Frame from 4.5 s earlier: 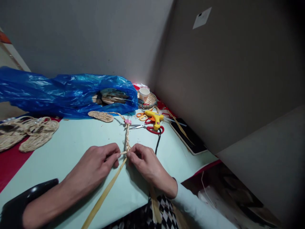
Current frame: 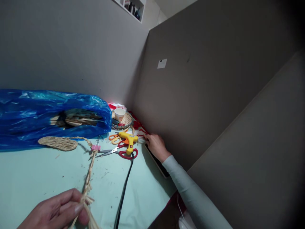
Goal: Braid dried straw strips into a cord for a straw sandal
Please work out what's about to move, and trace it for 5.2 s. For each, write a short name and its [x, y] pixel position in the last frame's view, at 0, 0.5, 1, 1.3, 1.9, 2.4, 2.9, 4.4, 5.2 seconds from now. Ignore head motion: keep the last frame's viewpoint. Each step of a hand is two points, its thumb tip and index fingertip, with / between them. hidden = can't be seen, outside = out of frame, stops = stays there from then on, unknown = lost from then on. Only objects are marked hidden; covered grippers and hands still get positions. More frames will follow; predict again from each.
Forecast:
dried straw strip: [146, 138] [155, 164] [146, 135] [144, 123] outside outside outside outside outside
right hand: [143, 141]/[144, 136] [145, 142]/[145, 148] [149, 132]/[146, 130] [142, 129]/[142, 136] outside outside [89, 202]/[87, 203] [86, 195]/[80, 199] [75, 203]/[82, 225]

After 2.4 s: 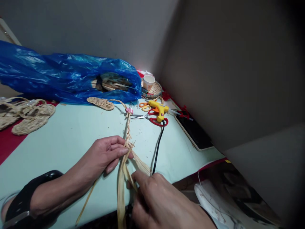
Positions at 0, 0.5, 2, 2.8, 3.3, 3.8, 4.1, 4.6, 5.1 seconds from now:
dried straw strip: [127, 174] [125, 186] [126, 187] [129, 186] [125, 188] [130, 200] [142, 185] hidden hidden
left hand: [133, 148]/[130, 152] [133, 150]/[129, 151] [132, 150]/[128, 154] [131, 147]/[126, 143] [124, 147]/[125, 148] [130, 175]/[135, 183] [132, 146]/[129, 148] [134, 147]/[130, 154] [130, 147]/[131, 159]
right hand: [136, 201]/[135, 196] [131, 148]/[130, 148] [129, 143]/[125, 144] [122, 145]/[129, 161] [124, 145]/[128, 162] [125, 144]/[122, 159] [128, 144]/[129, 160] [132, 152]/[132, 166] [123, 175]/[120, 173]

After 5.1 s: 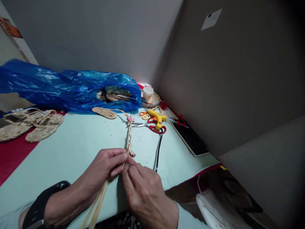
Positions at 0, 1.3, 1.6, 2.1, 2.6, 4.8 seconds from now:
left hand: [132, 153]/[133, 164] [125, 167]/[121, 181] [120, 190]/[136, 183] [140, 154]/[132, 160] [134, 156]/[129, 166] [135, 156]/[129, 165]
right hand: [126, 178]/[122, 177] [126, 157]/[125, 170] [125, 154]/[120, 166] [130, 157]/[126, 172] [134, 172]/[128, 174] [133, 160]/[133, 165]

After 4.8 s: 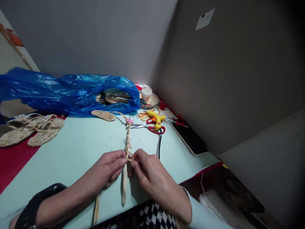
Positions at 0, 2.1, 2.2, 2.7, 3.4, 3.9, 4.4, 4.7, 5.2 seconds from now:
braided straw cord: [128, 144] [121, 138] [117, 134] [110, 130] [121, 117] [114, 105] [120, 123] [124, 133] [124, 134]
woven straw sole: [103, 115] [103, 115] [103, 115] [103, 115] [103, 115] [103, 115] [98, 117] [94, 119] [94, 119]
pink binder clip: [129, 121] [126, 115] [127, 115] [127, 114] [128, 113] [128, 112] [127, 114] [127, 113] [127, 112]
left hand: [133, 157]/[128, 167] [126, 150]/[115, 158] [119, 145]/[109, 153] [110, 142]/[103, 148] [125, 118]/[124, 117] [111, 108]/[108, 110] unknown
right hand: [132, 161]/[131, 166] [124, 112]/[124, 111] [124, 111]/[125, 110] [124, 111]/[124, 110] [126, 109]/[127, 109] [128, 111]/[128, 113] [126, 110]/[126, 109] [126, 109]/[127, 110] [127, 110]/[127, 112]

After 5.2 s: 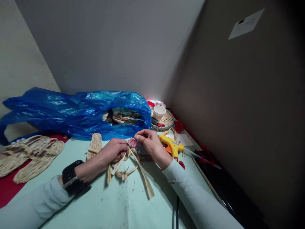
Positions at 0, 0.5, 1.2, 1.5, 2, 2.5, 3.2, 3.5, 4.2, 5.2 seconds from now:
braided straw cord: [128, 167] [115, 94] [135, 127] [134, 127] [128, 139] [129, 145] [130, 148] [129, 146] [131, 143] [128, 139]
woven straw sole: [95, 145] [109, 138] [115, 125] [115, 124] [107, 131] stops
pink binder clip: [132, 142] [138, 139] [137, 140] [136, 142] [131, 154] [132, 158] [131, 166] [130, 160] [132, 153] [128, 149]
left hand: [133, 144]/[133, 146] [106, 71]/[109, 79] [137, 145]/[136, 144] [137, 146]/[137, 146] [136, 157]/[128, 167] [136, 163]/[129, 174] [136, 172]/[125, 185] [133, 165]/[125, 176] [133, 159]/[129, 168] [129, 154]/[123, 163]
right hand: [134, 136]/[134, 138] [139, 133]/[138, 136] [138, 134]/[138, 136] [136, 136]/[136, 138] [133, 146]/[132, 147] [133, 150]/[132, 151] [144, 155]/[139, 157] [142, 146]/[142, 148] [142, 143]/[139, 145] [139, 139]/[140, 141]

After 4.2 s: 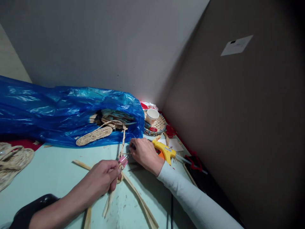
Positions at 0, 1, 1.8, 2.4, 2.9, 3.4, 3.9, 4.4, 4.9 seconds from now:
braided straw cord: [122, 150] [120, 147] [127, 142] [126, 143] [127, 143] [126, 145] [125, 145] [129, 146] [131, 145]
pink binder clip: [123, 161] [119, 158] [125, 149] [125, 150] [126, 151] stops
left hand: [125, 169]/[119, 180] [121, 165]/[113, 174] [126, 157]/[123, 164] [127, 159]/[121, 166] [127, 158]/[122, 167] [130, 158]/[123, 169] [128, 164]/[121, 172] [131, 162]/[121, 170] [133, 163]/[125, 167]
right hand: [134, 149]/[130, 151] [132, 145]/[132, 148] [135, 139]/[131, 139] [135, 144]/[134, 147] [136, 141]/[135, 144] [137, 144]/[136, 148] [143, 152]/[139, 153] [119, 172]/[123, 159] [134, 174]/[139, 172]

